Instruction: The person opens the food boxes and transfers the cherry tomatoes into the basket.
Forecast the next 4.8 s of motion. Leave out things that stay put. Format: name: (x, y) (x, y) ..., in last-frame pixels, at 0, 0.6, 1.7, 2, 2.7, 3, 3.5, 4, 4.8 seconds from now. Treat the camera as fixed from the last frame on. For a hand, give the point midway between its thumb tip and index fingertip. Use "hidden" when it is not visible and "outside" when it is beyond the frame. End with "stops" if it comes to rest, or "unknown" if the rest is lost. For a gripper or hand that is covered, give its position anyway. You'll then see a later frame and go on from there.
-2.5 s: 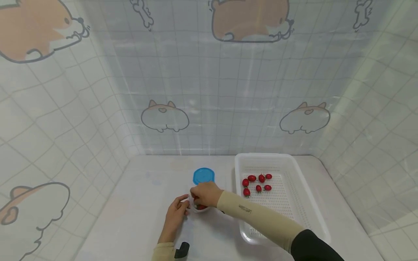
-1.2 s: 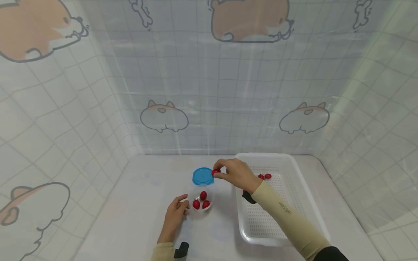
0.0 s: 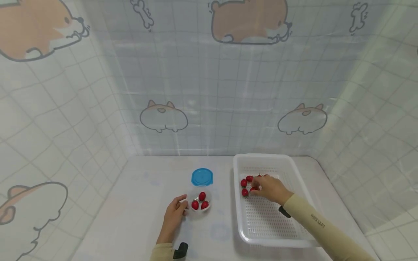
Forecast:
red cherry tomato: (195, 205) (195, 205) (195, 205) (195, 205) (195, 205) (195, 205) (195, 205) (195, 204) (199, 191)
right hand: (248, 193) (248, 199) (224, 181) (210, 183) (186, 185) (183, 195) (186, 207) (187, 208) (190, 194)

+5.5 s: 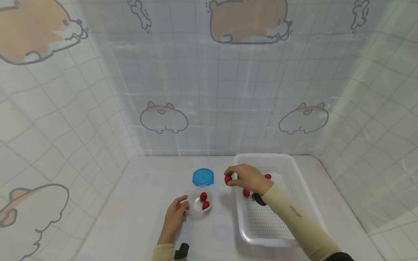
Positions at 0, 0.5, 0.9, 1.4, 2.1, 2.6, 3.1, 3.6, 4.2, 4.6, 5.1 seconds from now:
red cherry tomato: (228, 180) (250, 181) (260, 191) (262, 198) stops
right hand: (221, 182) (244, 184) (254, 194) (256, 202) (253, 192) (231, 186) (209, 193) (198, 204) (199, 209) stops

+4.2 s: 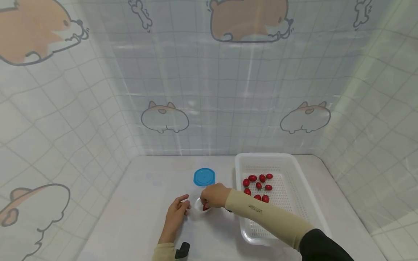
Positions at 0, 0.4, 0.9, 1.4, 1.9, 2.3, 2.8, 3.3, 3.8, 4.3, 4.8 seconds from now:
red cherry tomato: (206, 207) (205, 207) (205, 204) (204, 201) (204, 197) (213, 186) (237, 175) (261, 180) (270, 189) (270, 194) (273, 196)
right hand: (199, 209) (198, 211) (198, 211) (197, 211) (196, 204) (207, 189) (232, 177) (256, 182) (266, 194) stops

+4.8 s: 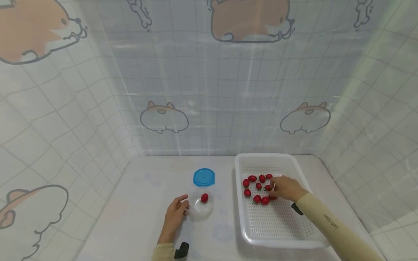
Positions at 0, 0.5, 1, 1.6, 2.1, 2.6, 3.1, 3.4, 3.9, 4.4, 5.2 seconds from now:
red cherry tomato: (204, 198) (204, 198) (204, 198) (204, 198) (204, 198) (204, 201) (204, 200) (204, 195) (209, 182) (230, 172) (256, 181)
right hand: (267, 195) (255, 181) (227, 184) (198, 197) (194, 202) (197, 204) (197, 205) (196, 201) (200, 186) (223, 175) (250, 184)

